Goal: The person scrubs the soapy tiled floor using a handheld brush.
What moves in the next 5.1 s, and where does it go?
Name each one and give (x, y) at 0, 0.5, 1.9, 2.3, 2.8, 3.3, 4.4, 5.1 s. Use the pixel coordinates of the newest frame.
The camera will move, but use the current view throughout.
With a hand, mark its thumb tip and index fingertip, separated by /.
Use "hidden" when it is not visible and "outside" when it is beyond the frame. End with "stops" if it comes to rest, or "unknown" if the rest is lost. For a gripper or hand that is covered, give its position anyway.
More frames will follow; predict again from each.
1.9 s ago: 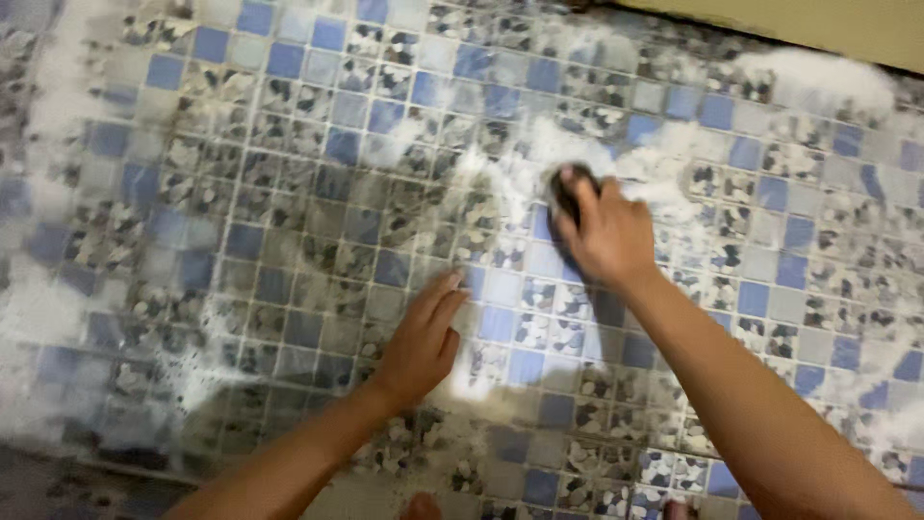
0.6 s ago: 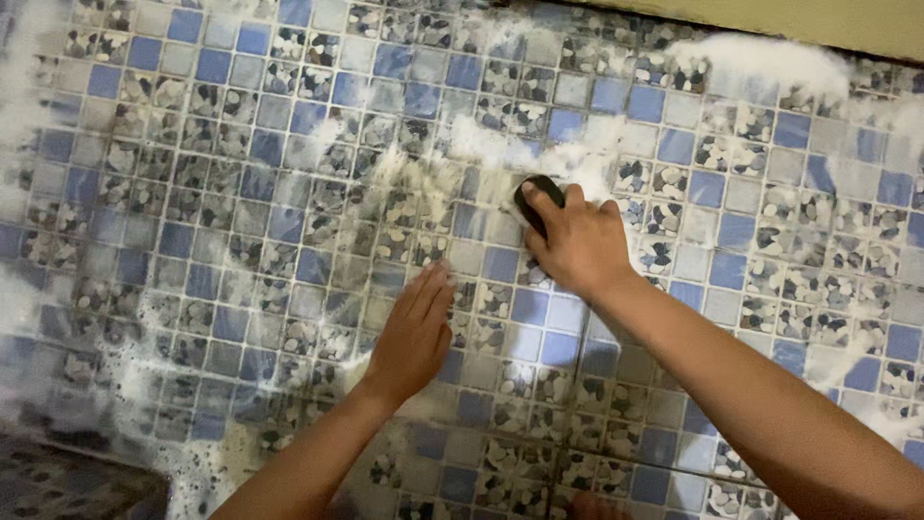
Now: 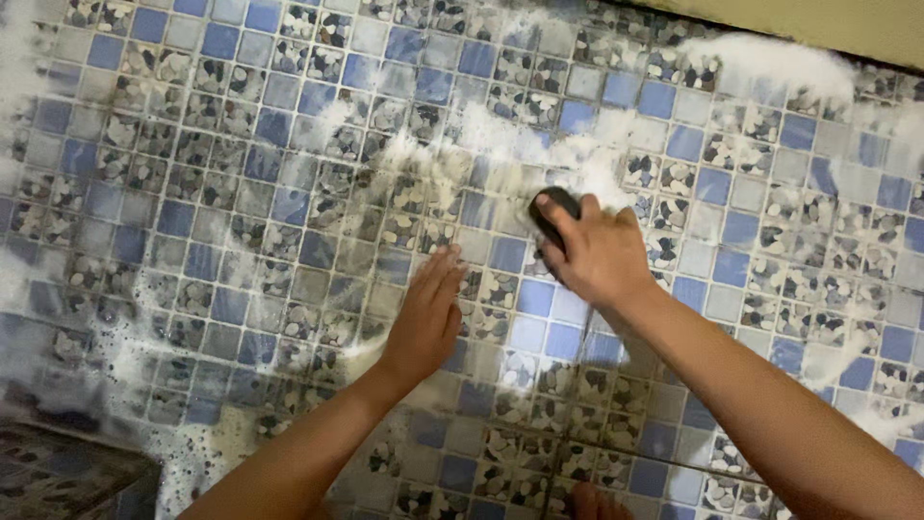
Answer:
black handheld scrub brush: (554, 217) (535, 266) (550, 222) (523, 330) (523, 403) (581, 252) (640, 223) (662, 204)
left hand: (453, 302)/(464, 266) (454, 313)/(466, 278) (452, 317)/(469, 288) (460, 315)/(474, 287) (466, 315)/(484, 283) (483, 305)/(501, 275) (547, 305)/(566, 274) (549, 307)/(567, 275)
right hand: (544, 253)/(542, 215) (529, 290)/(521, 261) (538, 265)/(537, 232) (539, 370)/(525, 336) (521, 413)/(518, 388) (568, 284)/(565, 237) (620, 252)/(631, 211) (636, 240)/(647, 202)

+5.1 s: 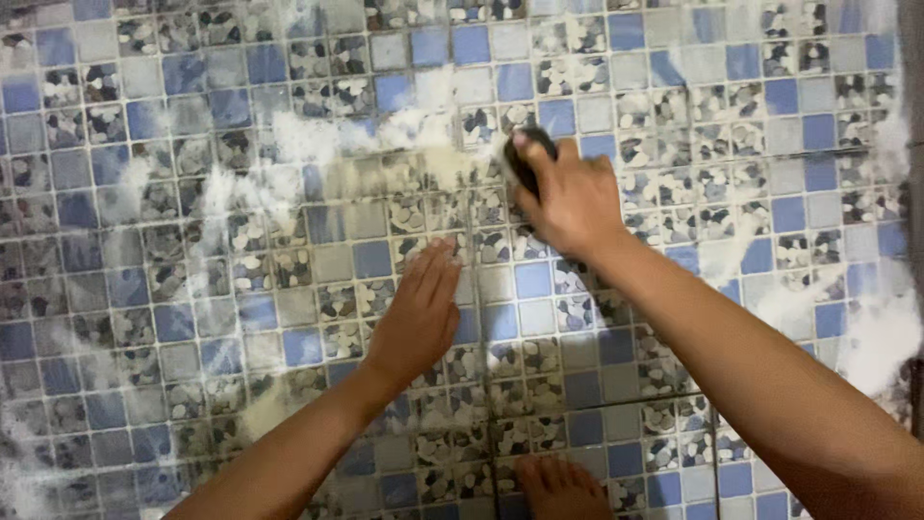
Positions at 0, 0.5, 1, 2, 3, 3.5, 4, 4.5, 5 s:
black handheld scrub brush: (528, 160) (527, 272) (522, 389) (516, 170) (526, 370) (538, 204) (569, 185) (614, 283) (507, 333)
left hand: (450, 299)/(457, 262) (456, 297)/(460, 260) (456, 296)/(462, 259) (455, 303)/(464, 266) (459, 305)/(464, 263) (458, 311)/(465, 270) (465, 318)/(473, 273) (493, 306)/(507, 267) (481, 310)/(506, 274)
right hand: (515, 205)/(514, 162) (523, 295)/(508, 263) (522, 405)/(533, 405) (509, 207)/(506, 159) (531, 355)/(547, 325) (536, 237)/(538, 201) (574, 198)/(582, 155) (610, 308)/(630, 288) (521, 343)/(530, 325)

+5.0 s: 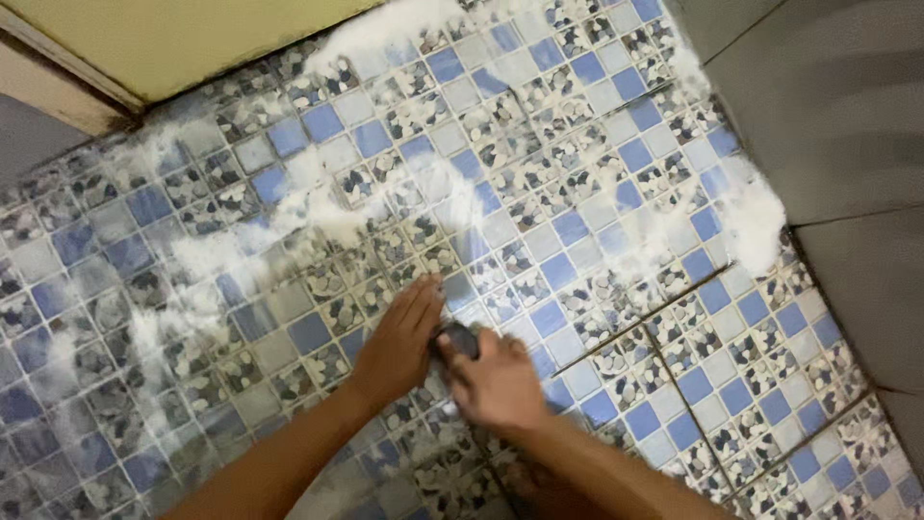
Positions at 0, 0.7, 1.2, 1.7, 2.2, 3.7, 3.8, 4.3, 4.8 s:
black handheld scrub brush: (455, 345) (502, 328) (455, 350) (557, 306) (453, 352) (419, 416) (497, 373) (357, 474) (498, 375)
left hand: (428, 333)/(438, 293) (414, 342)/(433, 300) (386, 328)/(406, 292) (359, 392)/(367, 358) (307, 412)/(317, 376) (312, 390)/(331, 364) (328, 393)/(349, 360) (344, 380)/(355, 351) (406, 359)/(419, 326)
right hand: (470, 349)/(473, 330) (492, 355)/(499, 323) (459, 370)/(469, 365) (530, 323)/(553, 302) (454, 395)/(447, 380) (424, 436)/(422, 412) (482, 399)/(486, 364) (376, 493)/(370, 463) (514, 400)/(502, 393)

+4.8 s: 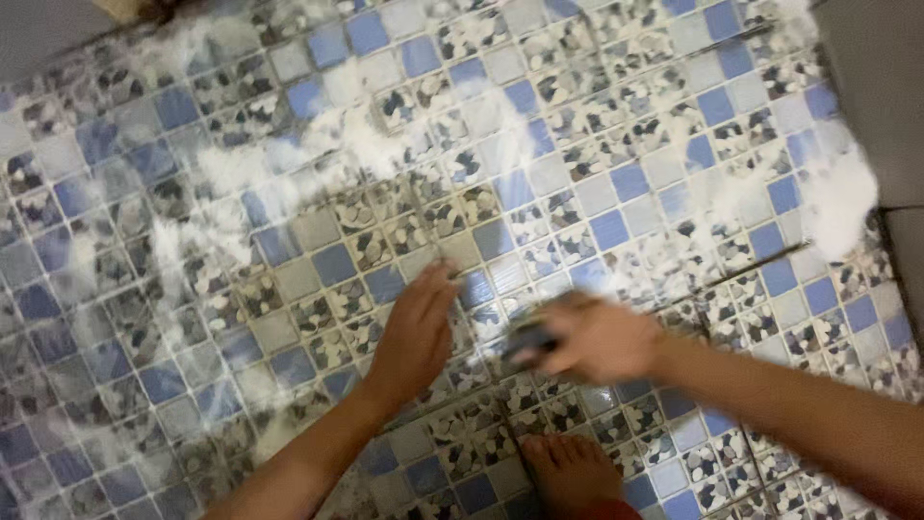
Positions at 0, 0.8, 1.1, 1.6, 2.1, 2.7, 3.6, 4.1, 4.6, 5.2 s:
black handheld scrub brush: (531, 341) (519, 311) (537, 139) (541, 241) (573, 311) (591, 237) (602, 269) (600, 232) (554, 2) (510, 20)
left hand: (439, 317)/(455, 284) (469, 295)/(478, 256) (473, 283)/(479, 244) (479, 272)/(482, 229) (482, 267)/(487, 223) (489, 263)/(490, 218) (514, 225)/(513, 179) (513, 215)/(509, 169) (512, 223)/(513, 172) (504, 192)/(496, 139)
right hand: (547, 367)/(534, 359) (543, 305)/(550, 277) (521, 180)/(533, 132) (531, 264)/(532, 214) (551, 317)/(555, 269) (577, 259)/(584, 206) (582, 287)/(592, 231) (586, 258)/(592, 206) (532, 51)/outside (497, 64)/(503, 2)

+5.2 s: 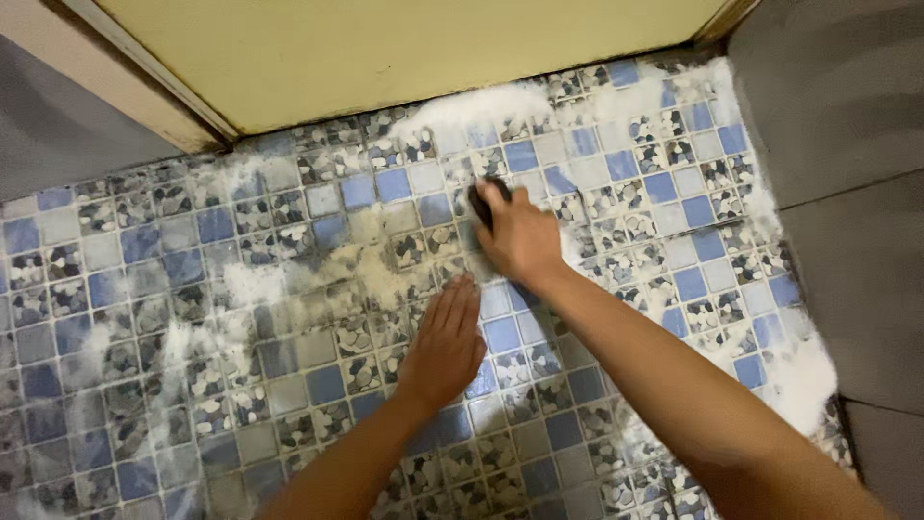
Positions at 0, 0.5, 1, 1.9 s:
black handheld scrub brush: (489, 201) (507, 250) (522, 367) (507, 240)
right hand: (477, 231)/(485, 187) (492, 267)/(507, 225) (513, 388)/(512, 339) (493, 250)/(511, 217)

